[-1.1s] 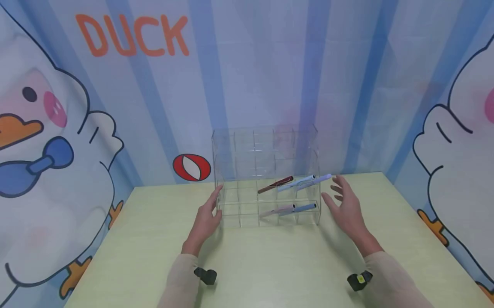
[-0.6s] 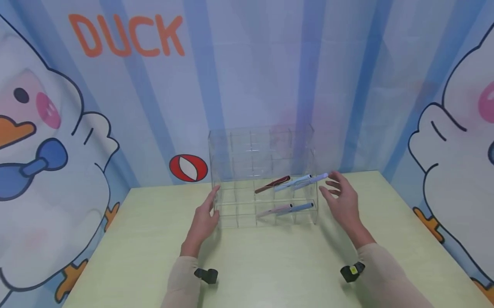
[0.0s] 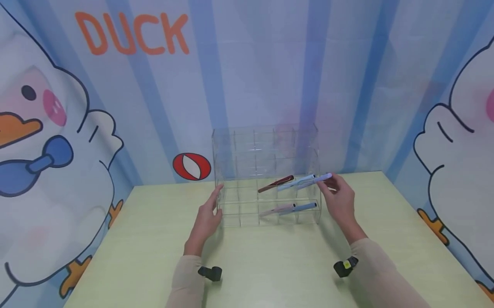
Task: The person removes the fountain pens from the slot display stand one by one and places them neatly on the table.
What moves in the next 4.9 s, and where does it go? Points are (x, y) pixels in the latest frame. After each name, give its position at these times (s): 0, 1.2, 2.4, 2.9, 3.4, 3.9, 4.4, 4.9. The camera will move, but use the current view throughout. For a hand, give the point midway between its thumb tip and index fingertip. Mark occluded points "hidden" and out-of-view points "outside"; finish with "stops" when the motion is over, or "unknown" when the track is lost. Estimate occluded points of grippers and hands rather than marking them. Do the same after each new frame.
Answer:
lavender fountain pen: (315, 181) (334, 176) (324, 210) (307, 225) (299, 230) (291, 241) (286, 251) (284, 257)
right hand: (315, 177) (334, 174) (326, 188) (306, 201) (298, 206) (289, 213) (283, 222) (281, 228)

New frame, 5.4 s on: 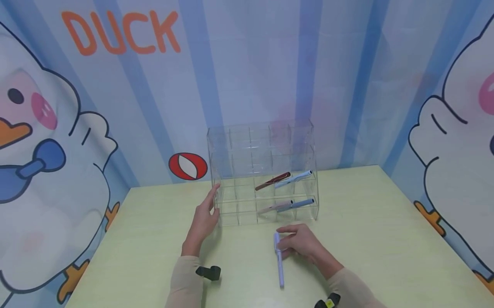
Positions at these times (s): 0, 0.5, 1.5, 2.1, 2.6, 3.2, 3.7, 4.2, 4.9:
right hand: (275, 232) (271, 233) (268, 235) (269, 234) (273, 222) (290, 197) (302, 181) (307, 174) (303, 168)

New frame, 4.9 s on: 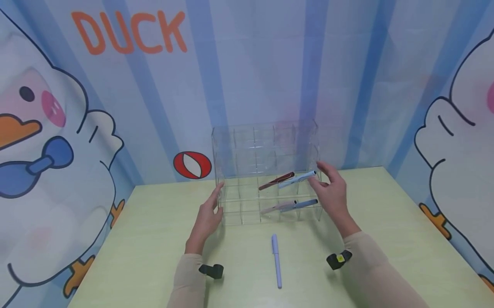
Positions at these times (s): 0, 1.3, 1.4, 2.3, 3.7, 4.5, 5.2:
light blue fountain pen: (298, 179) (298, 178) (297, 178) (304, 174) (323, 172) (318, 187) (310, 198)
right hand: (307, 168) (300, 168) (300, 168) (307, 163) (330, 162) (326, 174) (316, 182)

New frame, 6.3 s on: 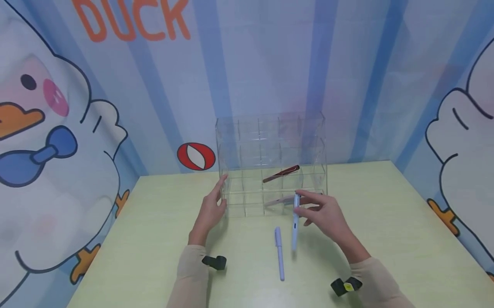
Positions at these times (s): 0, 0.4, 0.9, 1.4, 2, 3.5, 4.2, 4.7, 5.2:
light blue fountain pen: (296, 222) (296, 231) (294, 237) (295, 243) (292, 248) (290, 255) stops
right hand: (290, 197) (286, 202) (285, 209) (285, 214) (283, 220) (277, 228) (279, 227) stops

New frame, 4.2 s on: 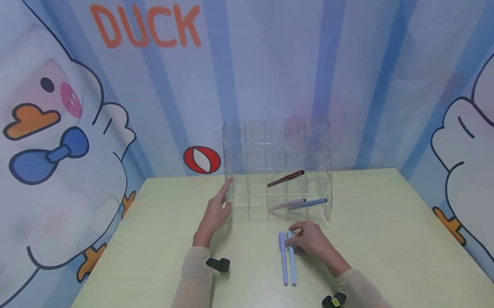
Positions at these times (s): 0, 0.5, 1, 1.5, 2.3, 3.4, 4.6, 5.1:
right hand: (283, 231) (283, 231) (284, 228) (291, 216) (302, 186) (295, 169) (287, 173) (286, 174)

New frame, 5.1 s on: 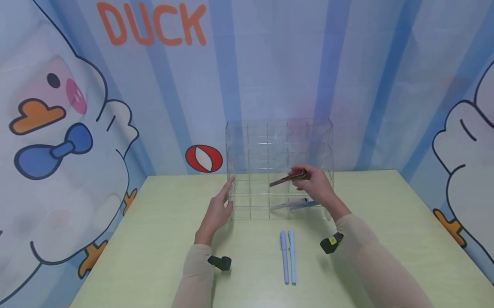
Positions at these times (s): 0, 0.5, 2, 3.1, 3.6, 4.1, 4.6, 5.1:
dark red fountain pen: (289, 178) (288, 177) (312, 166) (320, 179) (321, 182) (319, 198) (322, 221) (327, 241)
right hand: (287, 174) (287, 175) (317, 157) (325, 164) (326, 166) (323, 178) (318, 197) (315, 214)

